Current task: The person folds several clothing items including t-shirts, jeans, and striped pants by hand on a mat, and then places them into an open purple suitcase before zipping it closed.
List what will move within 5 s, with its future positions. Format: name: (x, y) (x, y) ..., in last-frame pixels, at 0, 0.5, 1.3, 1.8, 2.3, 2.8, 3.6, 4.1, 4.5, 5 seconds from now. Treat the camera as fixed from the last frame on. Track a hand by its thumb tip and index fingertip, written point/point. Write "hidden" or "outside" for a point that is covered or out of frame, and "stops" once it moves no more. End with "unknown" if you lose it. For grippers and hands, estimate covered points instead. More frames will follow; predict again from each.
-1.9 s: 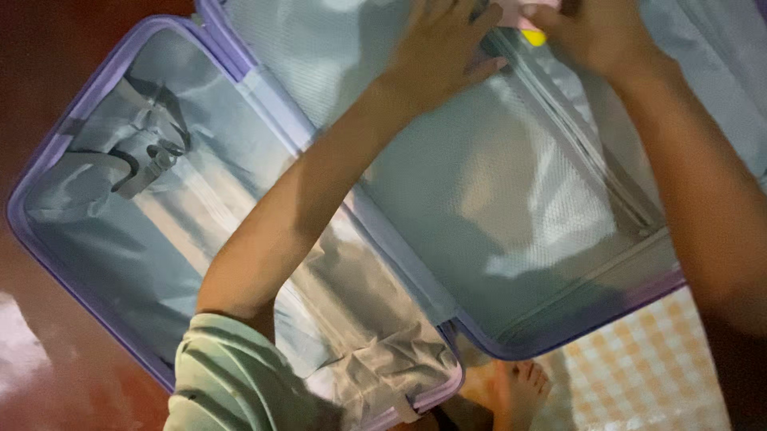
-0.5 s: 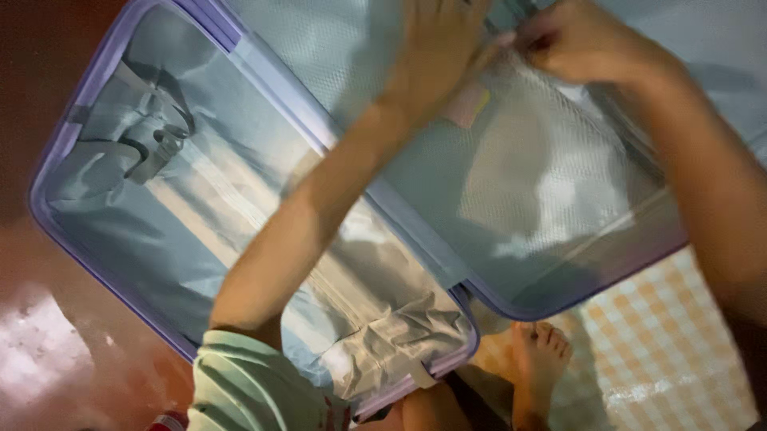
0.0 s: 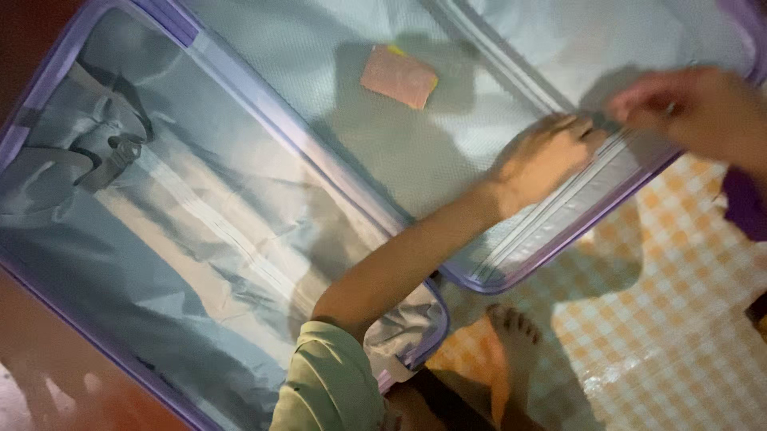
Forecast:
grey strap with ring buckle: (114, 158) (114, 158) (114, 158) (114, 158) (114, 158) (114, 158) (111, 281) (133, 300) (154, 269) (171, 242)
left hand: (589, 160)/(601, 133) (585, 188)/(588, 171) (523, 126)/(524, 121) outside outside (140, 166)/(97, 160) (184, 232)/(154, 224) (196, 250)/(179, 249) (247, 231)/(216, 218) (261, 229)/(207, 210)
right hand: (622, 114)/(616, 103) (633, 184)/(630, 164) (593, 187)/(609, 163) (597, 178)/(617, 165) (603, 186)/(625, 174) (602, 166)/(606, 157) (234, 248)/(207, 232) (271, 242)/(256, 226) (289, 279)/(268, 269) (294, 288)/(291, 278)

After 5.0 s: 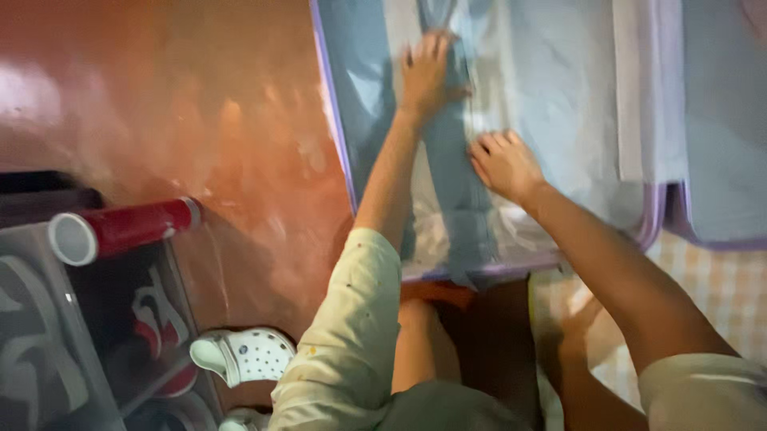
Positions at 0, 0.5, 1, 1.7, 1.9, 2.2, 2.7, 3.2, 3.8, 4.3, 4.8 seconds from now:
grey strap with ring buckle: (441, 24) (446, 31) (448, 27) (475, 26) (480, 27) (484, 29) (485, 43) (486, 57) (485, 80) (486, 76) (492, 71)
grey strap with round clip: (470, 279) (470, 279) (470, 279) (543, 260) (537, 256) (523, 276) (539, 284) (537, 237) (520, 202) (517, 197) (496, 225)
left hand: (469, 88)/(451, 27) (471, 97)/(453, 43) (469, 92)/(454, 31) (471, 81)/(484, 38) (473, 79)/(487, 40) (475, 79)/(487, 42) (476, 87)/(484, 44) (464, 87)/(487, 48) (461, 93)/(488, 59) (466, 90)/(493, 57) (485, 74)/(480, 64)
right hand: (473, 161)/(475, 150) (475, 162)/(477, 153) (477, 163)/(480, 156) (545, 269)/(570, 252) (544, 258)/(549, 250) (516, 279)/(512, 274) (535, 277)/(538, 254) (544, 256)/(545, 235) (530, 203)/(527, 184) (528, 194)/(513, 202) (499, 228)/(495, 225)

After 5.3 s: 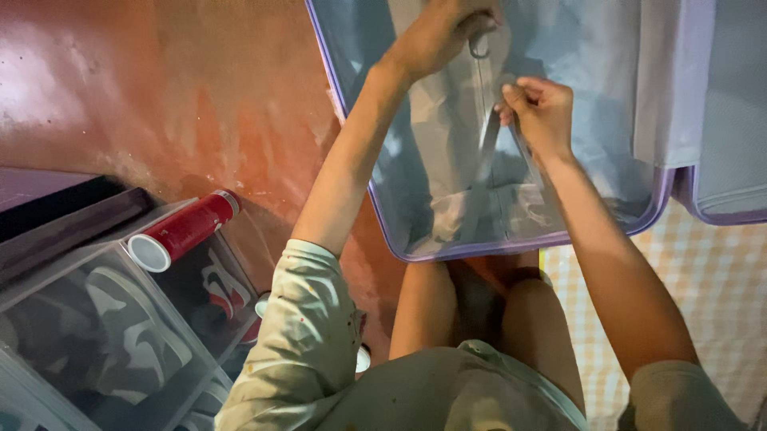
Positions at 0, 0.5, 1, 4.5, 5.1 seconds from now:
purple hard-shell suitcase: (593, 102) (593, 102) (593, 102) hidden (644, 12)
grey strap with ring buckle: (479, 42) (491, 67) (483, 70) (467, 20) (467, 20)
grey strap with round clip: (503, 108) (496, 88) (493, 89) (499, 95) (499, 95)
left hand: (490, 18)/(492, 18) (493, 50)/(497, 48) (482, 51)/(490, 47) (730, 67)/(700, 15) outside
right hand: (503, 94)/(503, 94) (496, 68)/(502, 62) (500, 79)/(504, 67) unknown

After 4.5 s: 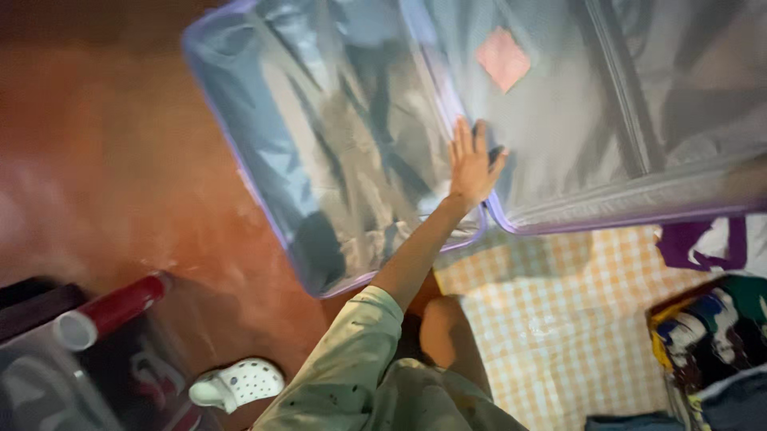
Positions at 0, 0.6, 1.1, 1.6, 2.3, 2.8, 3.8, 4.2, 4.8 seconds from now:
purple hard-shell suitcase: hidden (418, 147) (290, 190) (285, 133) (279, 128) (285, 130) (356, 110) (372, 115) (343, 131)
left hand: (507, 150)/(478, 119) (573, 74)/(510, 11) (274, 165)/(250, 132) (199, 194)/(197, 191) (247, 183)/(201, 162) (336, 179)/(313, 141) (426, 163)/(431, 135) (414, 157)/(417, 135) (404, 157)/(408, 135)

